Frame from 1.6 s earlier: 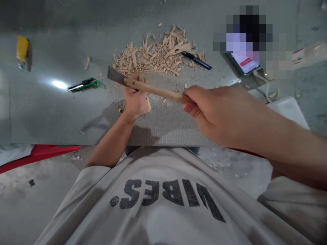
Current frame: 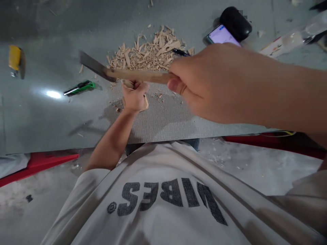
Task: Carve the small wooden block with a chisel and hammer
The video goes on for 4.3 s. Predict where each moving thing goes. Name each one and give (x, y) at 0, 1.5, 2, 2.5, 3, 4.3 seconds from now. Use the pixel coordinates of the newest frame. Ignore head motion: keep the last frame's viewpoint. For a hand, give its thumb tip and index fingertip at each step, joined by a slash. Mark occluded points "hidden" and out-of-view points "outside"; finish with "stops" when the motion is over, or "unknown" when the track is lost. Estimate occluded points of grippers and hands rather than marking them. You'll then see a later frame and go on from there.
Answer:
wooden-handled hammer: (135, 76) (115, 46) (136, 36) (131, 57) (145, 73) (166, 48)
left hand: (150, 73)/(133, 90) (150, 70)/(132, 87) (154, 74)/(132, 88) (153, 75)/(132, 89) (157, 74)/(135, 89) (123, 59)/(130, 94)
right hand: (170, 85)/(174, 89) (173, 75)/(174, 78) (188, 62)/(179, 70) (175, 77)/(174, 80) (180, 84)/(180, 85) (180, 74)/(177, 85)

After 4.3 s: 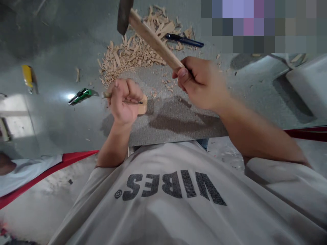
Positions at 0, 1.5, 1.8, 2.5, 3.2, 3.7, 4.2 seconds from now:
wooden-handled hammer: (152, 41) (122, 49) (127, 49) (129, 67) (118, 70) (133, 82) (133, 77)
small chisel: (124, 99) (133, 89) (132, 91) (132, 91) (130, 90) (131, 90) (127, 89)
left hand: (100, 70)/(122, 100) (127, 64)/(137, 86) (111, 67)/(130, 87) (121, 68)/(129, 85) (118, 66)/(130, 85) (126, 66)/(131, 89) (111, 68)/(125, 84)
right hand: (174, 68)/(174, 81) (172, 81)/(180, 88) (169, 75)/(173, 87) (177, 87)/(184, 90) (175, 92)/(179, 91) (173, 95)/(178, 94) (178, 95)/(171, 89)

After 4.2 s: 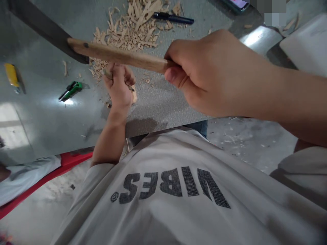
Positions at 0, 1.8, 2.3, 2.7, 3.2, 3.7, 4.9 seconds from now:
wooden-handled hammer: (118, 55) (136, 69) (120, 66) (118, 58) (116, 44) (113, 47) (116, 65)
small chisel: (118, 80) (122, 81) (120, 81) (114, 79) (110, 78) stops
left hand: (97, 56)/(114, 75) (115, 56)/(120, 76) (118, 50)/(123, 75) (110, 54)/(115, 76) (96, 54)/(107, 71) (100, 55)/(108, 69) (95, 61)/(108, 72)
right hand: (167, 68)/(162, 71) (172, 77)/(171, 76) (166, 77)/(168, 78) unknown

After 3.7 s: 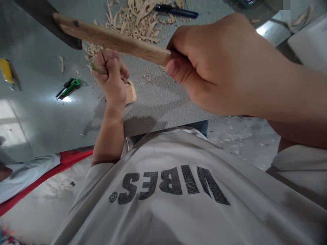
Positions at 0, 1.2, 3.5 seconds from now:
wooden-handled hammer: (113, 41) (116, 61) (92, 42)
left hand: (99, 50)/(107, 66) (94, 57)/(108, 68) (94, 55)/(105, 66)
right hand: (162, 60)/(166, 63) (159, 67)/(160, 71) (162, 58)/(173, 65)

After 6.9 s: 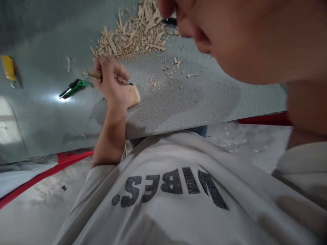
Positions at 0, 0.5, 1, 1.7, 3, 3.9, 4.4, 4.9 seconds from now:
wooden-handled hammer: hidden outside (163, 35) (197, 16) (167, 56) (195, 23) (152, 64) (196, 14)
small chisel: (108, 78) (122, 88) (136, 99) (120, 83) (114, 81) (125, 83) (128, 82) (129, 83)
small wooden block: (131, 97) (130, 101) (142, 84) (129, 74) (112, 68) (119, 69) (122, 71) (122, 69)
left hand: (97, 49)/(106, 74) (133, 112)/(129, 95) (149, 98)/(135, 63) (147, 87)/(123, 60) (132, 76)/(102, 56) (137, 74)/(110, 55) (136, 75)/(115, 57) (136, 76)/(115, 57)

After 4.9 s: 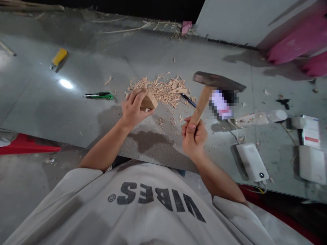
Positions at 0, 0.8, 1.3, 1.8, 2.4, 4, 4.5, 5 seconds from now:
wooden-handled hammer: (202, 103) (177, 108) (174, 110) (189, 108) (181, 111) (207, 119) (203, 112) (205, 110)
small chisel: (146, 110) (150, 124) (152, 127) (152, 124) (146, 118) (145, 106) (148, 109) (155, 122)
small wooden block: (149, 101) (162, 122) (164, 121) (152, 108) (143, 102) (155, 122) (156, 127) (156, 127)
left hand: (154, 108)/(147, 91) (163, 142)/(161, 106) (162, 136)/(165, 112) (142, 93)/(161, 96) (127, 86)/(150, 86) (157, 110)/(157, 103) (162, 105)/(149, 111) (171, 114)/(152, 124)
right hand: (184, 122)/(177, 122) (174, 125)/(170, 122) (169, 128)/(168, 125) (187, 126)/(175, 123) (182, 125)/(178, 123) (187, 122)/(188, 124) stops

